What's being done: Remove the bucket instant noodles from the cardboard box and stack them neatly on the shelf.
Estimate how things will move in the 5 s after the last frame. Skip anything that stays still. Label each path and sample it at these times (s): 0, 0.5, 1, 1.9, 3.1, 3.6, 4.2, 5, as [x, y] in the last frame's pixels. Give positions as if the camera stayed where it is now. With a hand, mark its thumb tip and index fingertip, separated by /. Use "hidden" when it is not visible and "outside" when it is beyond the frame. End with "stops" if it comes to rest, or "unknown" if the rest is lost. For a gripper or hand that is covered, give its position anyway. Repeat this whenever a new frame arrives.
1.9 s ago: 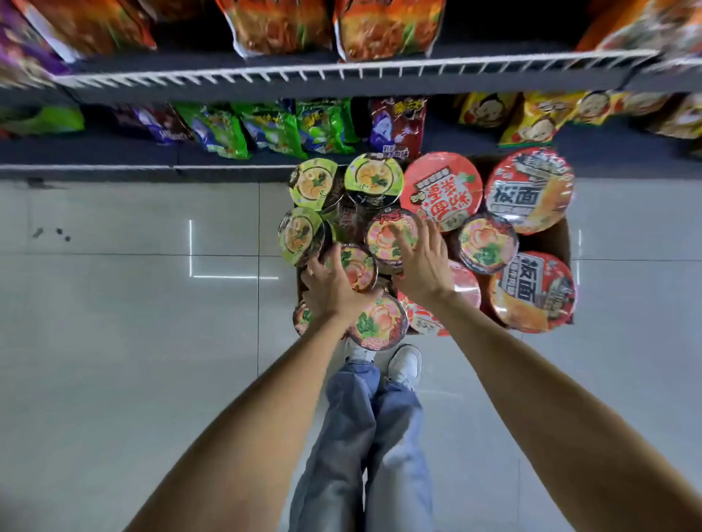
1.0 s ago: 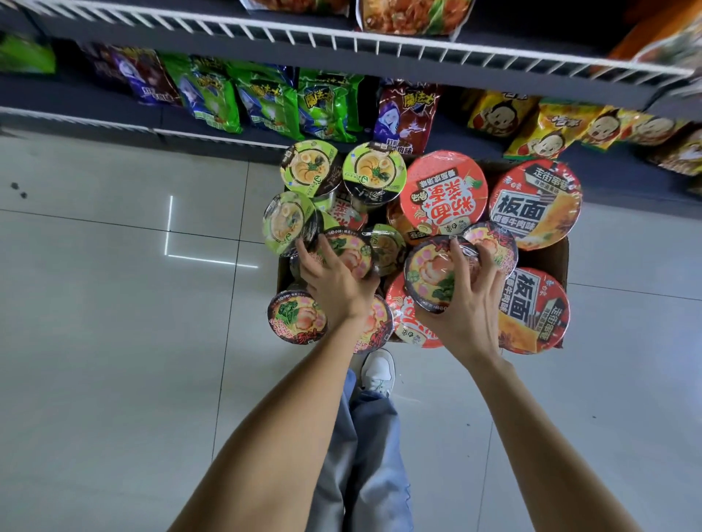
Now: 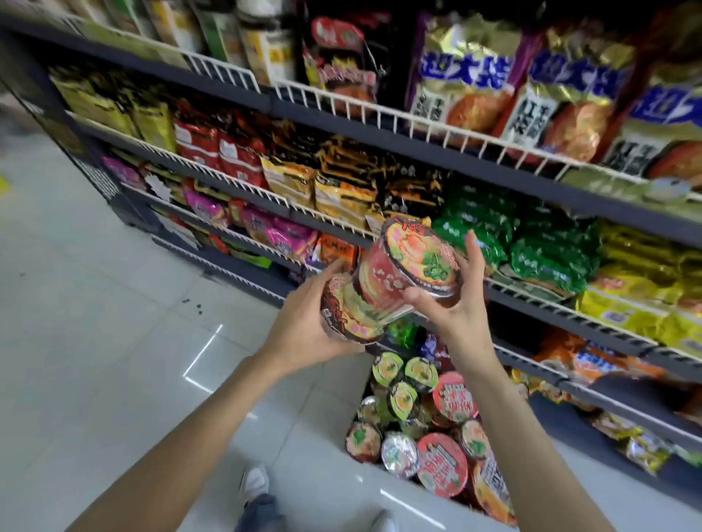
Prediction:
red noodle cup with blossom print: [347, 313] [113, 16] outside outside outside stops
red noodle cup with blossom print: [400, 269] outside outside outside outside stops
red noodle cup with bamboo print: [363, 441] [363, 441] [363, 441] [363, 441] [363, 441] [363, 441] [363, 441] [372, 426]
red noodle cup with bamboo print: [399, 453] [399, 453] [399, 453] [399, 453] [399, 453] [399, 453] [399, 453] [417, 448]
left hand: [373, 349]/[342, 261] outside outside outside outside [336, 346]/[349, 339] [379, 425]/[393, 407] [361, 443]/[382, 402]
right hand: [406, 293]/[461, 227] outside outside outside outside [341, 425]/[356, 418] [389, 460]/[414, 446] [402, 450]/[438, 451]

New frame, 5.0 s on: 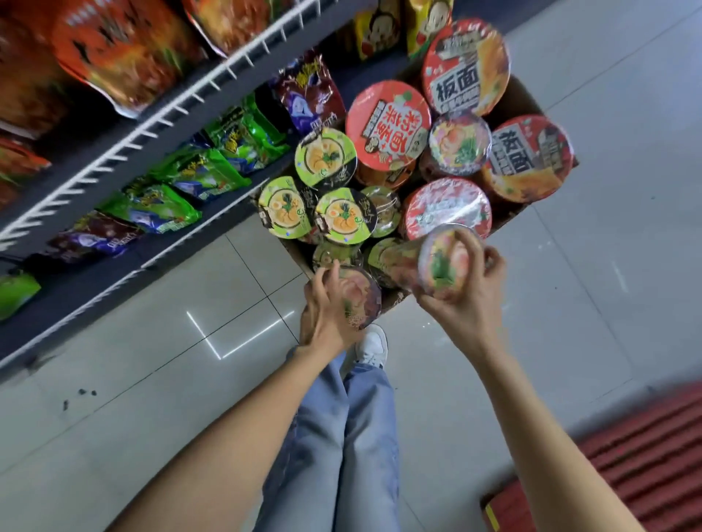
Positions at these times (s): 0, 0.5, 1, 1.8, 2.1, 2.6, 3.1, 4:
red noodle cup with bamboo print: [354, 296] [199, 496] hidden hidden hidden hidden hidden hidden
left hand: [365, 325]/[332, 259] outside/[160, 311] unknown

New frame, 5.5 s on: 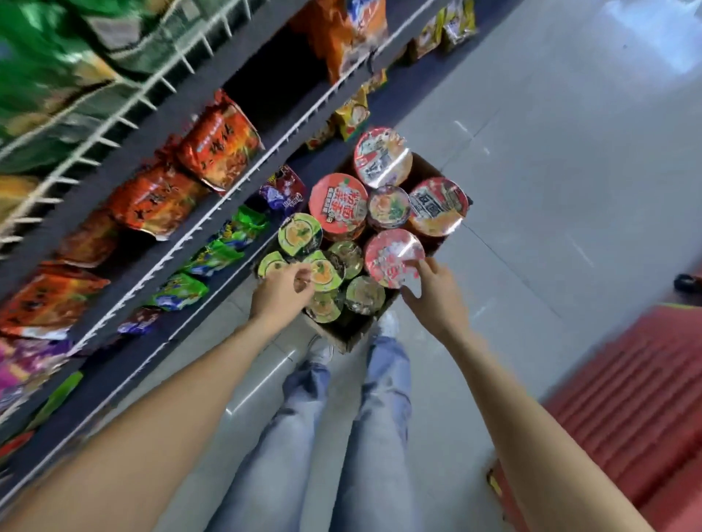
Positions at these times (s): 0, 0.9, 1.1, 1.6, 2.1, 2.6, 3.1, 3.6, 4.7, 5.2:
red noodle cup with mountain print: [387, 207] [389, 195] [370, 228] outside hidden hidden hidden hidden hidden hidden
green and black noodle cup: [320, 271] [327, 270] [331, 281] outside hidden hidden hidden hidden hidden hidden
left hand: [311, 283]/[310, 271] [348, 281]/[312, 261] [349, 297]/[311, 268] outside unknown
right hand: [404, 285]/[409, 257] [381, 218]/[390, 178] [370, 250]/[380, 202] outside unknown

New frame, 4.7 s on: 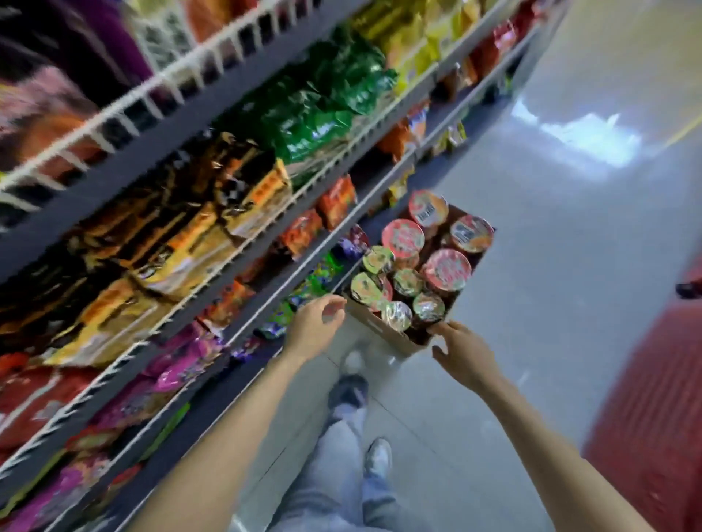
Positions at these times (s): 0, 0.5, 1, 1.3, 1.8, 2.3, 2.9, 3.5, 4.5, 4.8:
green and black noodle cup: [370, 290] [370, 290] [371, 288] [374, 285] [389, 305] [173, 465] hidden hidden hidden hidden
green and black noodle cup: [378, 260] [378, 260] [378, 260] [405, 261] [435, 287] [251, 396] hidden hidden hidden hidden
left hand: [341, 312]/[345, 305] [378, 283]/[359, 265] [372, 305]/[361, 269] [384, 299]/[360, 267] [409, 332]/[382, 275] [256, 485]/[123, 385] unknown
right hand: [429, 343]/[427, 328] [410, 274]/[405, 258] [377, 269]/[360, 248] [398, 276]/[410, 240] [419, 309]/[442, 259] [255, 452]/[323, 285] unknown

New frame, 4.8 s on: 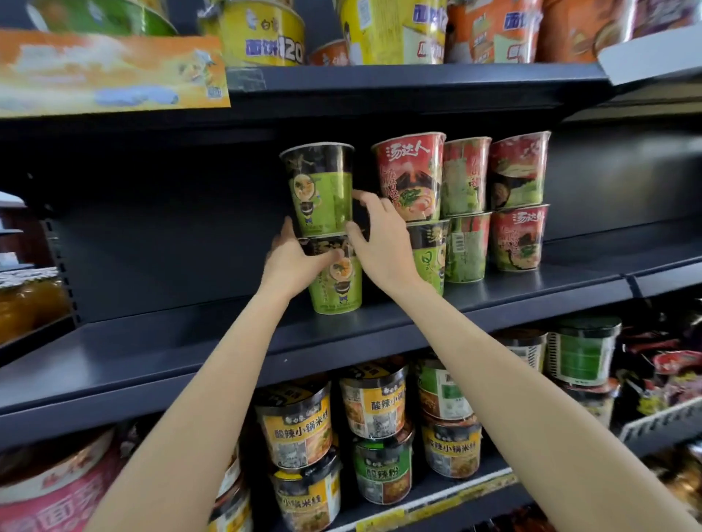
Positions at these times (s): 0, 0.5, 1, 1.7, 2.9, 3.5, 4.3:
left hand: [344, 249]/[290, 215] [566, 373]/[562, 366] outside outside outside outside outside
right hand: [350, 222]/[356, 191] [644, 378]/[626, 364] outside outside outside outside outside

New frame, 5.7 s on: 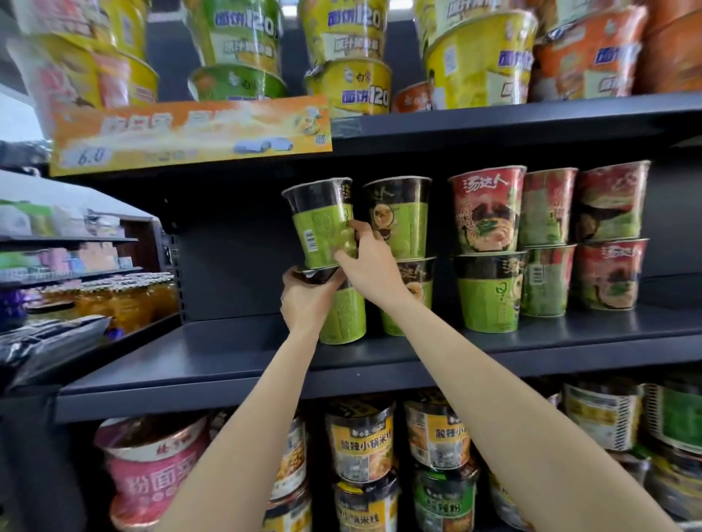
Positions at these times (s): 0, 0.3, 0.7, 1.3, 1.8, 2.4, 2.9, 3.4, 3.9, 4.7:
green and black noodle cup: [338, 307] [338, 306] [352, 302] hidden hidden hidden hidden hidden hidden hidden
green and black noodle cup: [322, 223] [331, 224] [341, 223] hidden hidden hidden hidden hidden hidden hidden
left hand: [341, 266]/[303, 268] [351, 268]/[312, 266] [367, 280]/[357, 260] outside outside outside outside outside outside unknown
right hand: [332, 247]/[349, 221] [350, 260]/[353, 234] [405, 295]/[401, 264] outside unknown

